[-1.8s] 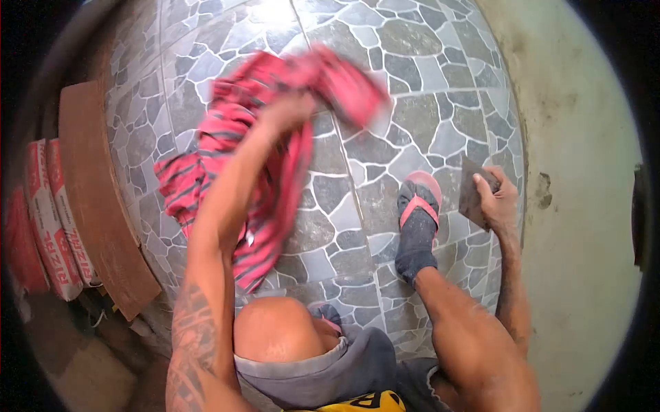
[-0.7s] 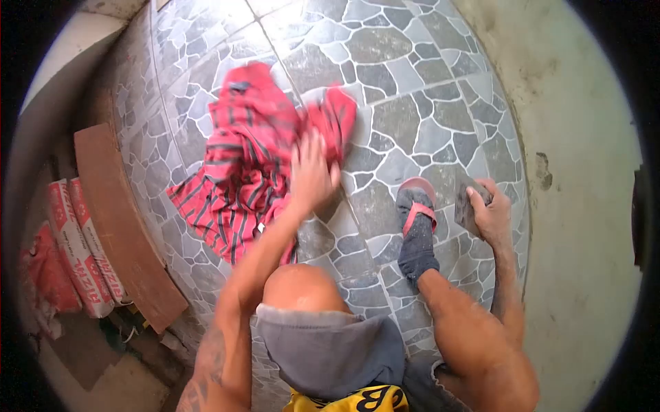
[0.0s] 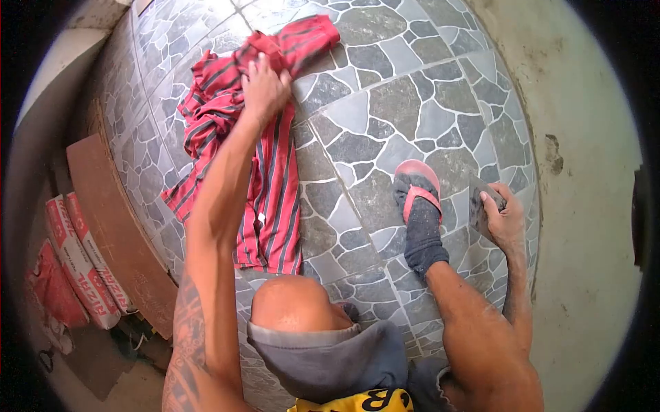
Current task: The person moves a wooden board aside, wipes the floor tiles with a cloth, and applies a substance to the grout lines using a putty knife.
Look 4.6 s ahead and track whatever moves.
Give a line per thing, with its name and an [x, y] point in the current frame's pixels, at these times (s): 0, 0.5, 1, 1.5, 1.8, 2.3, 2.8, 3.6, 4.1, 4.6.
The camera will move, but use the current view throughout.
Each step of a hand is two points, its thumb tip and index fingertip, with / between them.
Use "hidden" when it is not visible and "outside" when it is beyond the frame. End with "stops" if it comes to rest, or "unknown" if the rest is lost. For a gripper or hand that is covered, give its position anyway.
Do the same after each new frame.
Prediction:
red striped shirt used as a rag: [245, 139] [255, 163] [241, 152] [234, 145] [246, 174] [257, 232] [239, 239] [391, 56] [403, 70] [410, 57]
wide metal putty knife: [483, 208] [473, 205] [474, 209] [475, 203] [468, 195] [428, 157] [293, 254] [240, 271] [249, 208] [254, 211]
left hand: [288, 77]/[268, 61] [319, 174]/[310, 143] [318, 168]/[306, 136] [299, 95]/[279, 72] [302, 224]/[299, 192] [328, 290]/[327, 261] [275, 260]/[278, 258] [226, 257]/[225, 255] [243, 193]/[240, 189] [247, 196]/[247, 192]
right hand: [486, 196]/[487, 190] [477, 194]/[478, 186] [476, 195]/[478, 185] [476, 191]/[477, 183] [468, 175]/[471, 166] [419, 145]/[422, 130] [277, 218]/[282, 200] [427, 96]/[455, 91] [416, 143]/[438, 117] [370, 141]/[381, 101]

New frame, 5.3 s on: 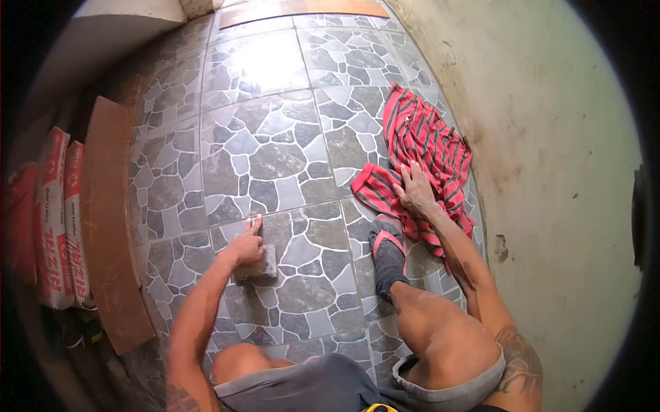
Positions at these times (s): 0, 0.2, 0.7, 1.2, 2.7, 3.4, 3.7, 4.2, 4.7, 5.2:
red striped shirt used as a rag: [425, 165] [422, 161] [378, 147] [343, 100] [390, 91] [419, 148] [411, 142] [409, 136] [409, 137] [416, 135]
wide metal putty knife: [258, 263] [256, 262] [269, 257] [272, 249] [176, 397] [216, 317] [210, 317] [205, 291] [198, 125] [360, 122]
left hand: [264, 250]/[258, 247] [262, 249]/[255, 248] [267, 245]/[260, 248] [266, 242]/[260, 245] [156, 367]/[163, 376] [207, 310]/[211, 319] [204, 303]/[207, 313] [186, 279]/[189, 289] [187, 108]/[182, 121] [354, 107]/[347, 114]
right hand: [397, 184]/[405, 164] [391, 170]/[404, 148] [334, 196]/[335, 171] [308, 117]/[308, 100] [391, 95]/[393, 95] [408, 127]/[414, 114] [403, 87]/[413, 81] [400, 112]/[406, 101] [402, 123]/[409, 110] [415, 101]/[418, 90]

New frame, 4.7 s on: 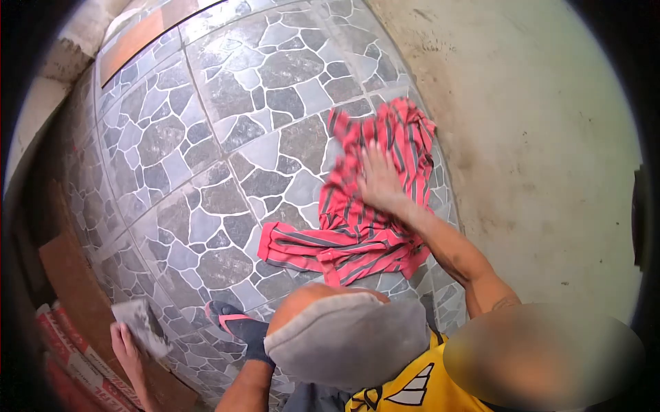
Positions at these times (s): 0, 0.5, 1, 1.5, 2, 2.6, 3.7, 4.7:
red striped shirt used as a rag: [369, 201] [379, 179] [382, 175] [388, 192] [385, 184] [387, 173] stops
wide metal putty knife: [142, 328] [296, 214] [315, 229] stops
left hand: [124, 325]/[130, 334] [284, 195]/[278, 201] [318, 201]/[309, 213] stops
right hand: [358, 171]/[367, 145] [376, 118]/[380, 97] [359, 107]/[367, 89] [398, 144]/[410, 124] [385, 127]/[385, 110] [374, 102]/[386, 82] [368, 86]/[383, 72] [358, 117]/[360, 97]

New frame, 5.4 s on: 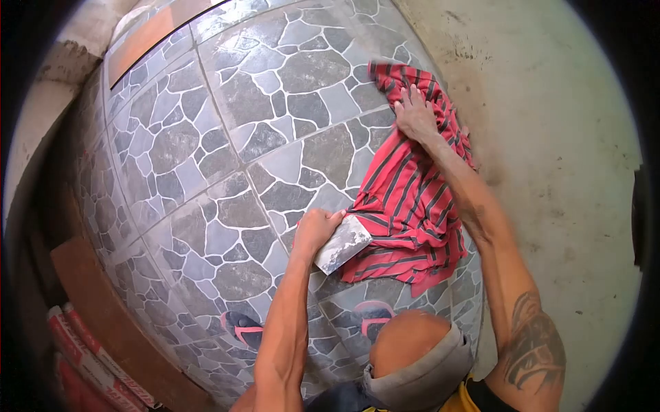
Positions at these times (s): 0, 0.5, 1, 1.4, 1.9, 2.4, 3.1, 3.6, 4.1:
red striped shirt used as a rag: [412, 187] [407, 195] [413, 190] [415, 221] [405, 232] stops
wide metal putty knife: [343, 244] [343, 244] [343, 244] [342, 244] [340, 244] [373, 222] [410, 108] [411, 113] [417, 122]
left hand: [343, 213]/[329, 228] [343, 213]/[329, 229] [342, 213]/[330, 228] [344, 213]/[329, 228] [344, 213]/[330, 227] [366, 208]/[362, 211] [344, 217]/[341, 196] stops
right hand: [394, 112]/[401, 101] [391, 134]/[389, 120] [400, 111]/[402, 102] [404, 223]/[406, 199] [392, 225]/[398, 214] [371, 235]/[365, 235] [411, 108]/[418, 108] [410, 111]/[416, 110] [415, 118]/[423, 116]

